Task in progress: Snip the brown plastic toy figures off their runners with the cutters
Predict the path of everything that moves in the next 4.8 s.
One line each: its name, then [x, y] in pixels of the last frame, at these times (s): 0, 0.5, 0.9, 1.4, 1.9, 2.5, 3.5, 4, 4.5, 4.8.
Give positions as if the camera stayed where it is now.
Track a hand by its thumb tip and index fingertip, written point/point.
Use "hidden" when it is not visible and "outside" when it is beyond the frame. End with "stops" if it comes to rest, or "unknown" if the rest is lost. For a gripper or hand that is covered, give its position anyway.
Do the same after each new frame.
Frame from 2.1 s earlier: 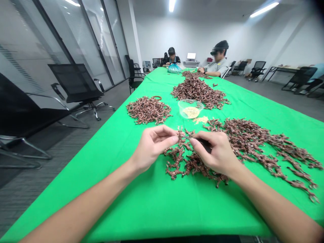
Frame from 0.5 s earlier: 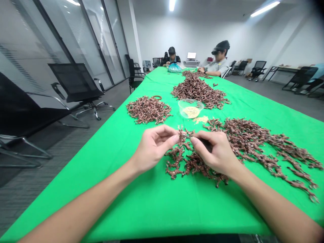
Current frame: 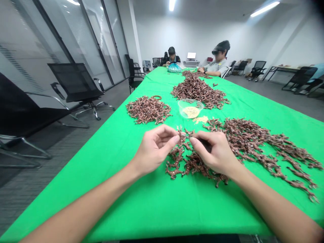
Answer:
black-handled cutters: [198, 140] [198, 141] [197, 141] [196, 142] [196, 142] [195, 143] [201, 134] stops
brown plastic toy figure: [181, 135] [181, 135] [180, 136] [179, 136] [179, 136] [177, 135] [165, 133] [151, 97] hidden hidden
left hand: [182, 139]/[180, 138] [182, 140]/[180, 140] [182, 140]/[180, 140] [185, 147]/[177, 138] [185, 146]/[178, 137] [183, 142]/[179, 138] [170, 127]/[168, 133] [155, 94]/[151, 95] [180, 142]/[180, 139] [178, 140]/[177, 138]
right hand: [190, 142]/[194, 150] [189, 142]/[193, 151] [188, 142]/[191, 150] [188, 142]/[192, 153] [188, 142]/[194, 153] [187, 142]/[190, 153] [195, 133]/[204, 145] stops

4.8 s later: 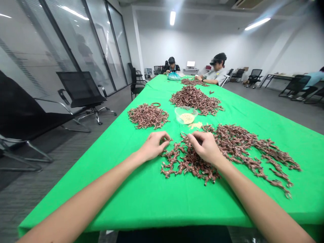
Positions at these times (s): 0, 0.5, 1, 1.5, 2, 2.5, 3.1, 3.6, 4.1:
black-handled cutters: [193, 138] [190, 141] [191, 142] [191, 143] stops
brown plastic toy figure: [169, 140] [172, 137] [174, 137] [176, 140] stops
left hand: [173, 144]/[172, 142] [173, 138]/[175, 138] [174, 139]/[176, 137] [175, 141]/[180, 139] [176, 141]/[180, 140] [176, 145]/[179, 139] [174, 139]/[180, 142] stops
right hand: [188, 137]/[194, 146] [184, 141]/[190, 149] [184, 143]/[188, 148] [183, 144]/[185, 148] [183, 144]/[186, 149] [182, 144]/[191, 157] [185, 146]/[187, 141] [185, 146]/[189, 142] [183, 146]/[188, 150]

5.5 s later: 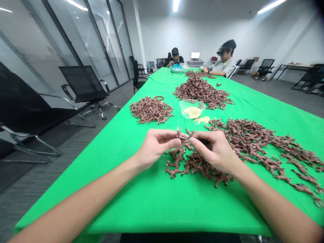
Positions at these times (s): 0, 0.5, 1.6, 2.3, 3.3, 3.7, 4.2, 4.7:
black-handled cutters: [198, 140] [199, 141] [206, 134] [203, 135] [196, 133] [167, 137] stops
brown plastic toy figure: [179, 136] [179, 136] [166, 126] [149, 99] hidden hidden hidden hidden
brown plastic toy figure: hidden hidden [165, 151] [165, 151] [155, 147] [143, 128] [153, 130] [164, 143]
left hand: [183, 143]/[187, 136] [182, 143]/[186, 137] [171, 130]/[169, 127] [152, 97]/[148, 98] [157, 154]/[160, 146] [150, 131]/[151, 128] [157, 129]/[158, 127] [166, 138]/[168, 135]
right hand: [190, 142]/[191, 149] [189, 142]/[192, 151] [198, 134]/[200, 141] [197, 136]/[196, 141] [195, 133]/[190, 137] [162, 141]/[164, 139] [159, 146]/[159, 136] [179, 141]/[176, 138]

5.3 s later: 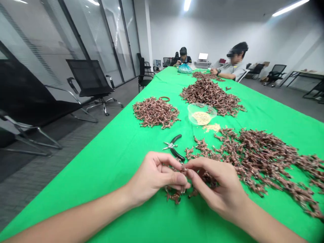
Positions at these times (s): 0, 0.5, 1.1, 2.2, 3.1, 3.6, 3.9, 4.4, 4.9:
brown plastic toy figure: [184, 169] [185, 172] [185, 172] [185, 165] [188, 167] [173, 140] [157, 116] [157, 99] hidden
left hand: [188, 182]/[184, 172] [189, 186]/[181, 174] [190, 185]/[182, 174] [186, 171]/[184, 164] [187, 175]/[190, 167] [174, 150]/[172, 143] [160, 116]/[155, 112] [164, 103]/[159, 99] [175, 169]/[173, 158]
right hand: [191, 176]/[185, 174] [191, 178]/[185, 177] [192, 180]/[186, 177] [193, 173]/[189, 173] [192, 178]/[191, 179] [197, 162]/[195, 161] [209, 148]/[206, 151] [216, 141]/[213, 145] [219, 138]/[216, 143]

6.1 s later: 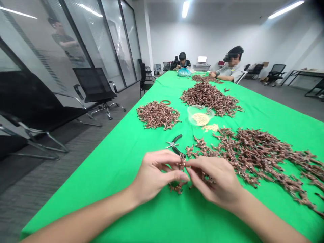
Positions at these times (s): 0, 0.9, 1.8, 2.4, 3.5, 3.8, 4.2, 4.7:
black-handled cutters: [175, 145] [175, 145] [175, 145] [188, 130] [195, 161] [195, 161] [195, 162] [194, 165]
brown plastic toy figure: [182, 163] [175, 150] [162, 138] [168, 139] [179, 159] stops
left hand: [188, 179]/[186, 166] [181, 159]/[177, 154] [165, 138]/[163, 139] [171, 143]/[170, 138] [183, 171]/[182, 163] stops
right hand: [191, 172]/[185, 168] [192, 165]/[190, 159] [177, 153]/[174, 138] [189, 135]/[187, 136] [191, 165]/[194, 152] [192, 165]/[195, 152] [192, 166]/[195, 153] [191, 168]/[193, 164]

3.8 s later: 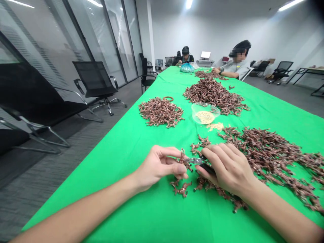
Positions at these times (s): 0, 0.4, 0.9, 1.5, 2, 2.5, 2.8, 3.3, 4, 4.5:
black-handled cutters: [201, 163] [202, 163] [200, 166] [206, 163] [203, 166] [203, 166] [203, 167] [203, 168] [205, 169] [203, 167]
left hand: [189, 172]/[189, 165] [190, 172]/[189, 167] [188, 172]/[190, 165] [189, 171]/[190, 160] [189, 177]/[188, 168] [191, 178]/[185, 172] [192, 177]/[185, 174] [192, 179]/[188, 174] [191, 174]/[191, 165] [191, 176]/[187, 169]
right hand: [197, 166]/[201, 152] [198, 167]/[202, 154] [197, 169]/[199, 166] [201, 166]/[204, 156] [199, 168]/[204, 155] [200, 169]/[204, 156] [200, 169]/[204, 158] [201, 170]/[204, 160] [199, 170]/[198, 175] [199, 169]/[204, 157]

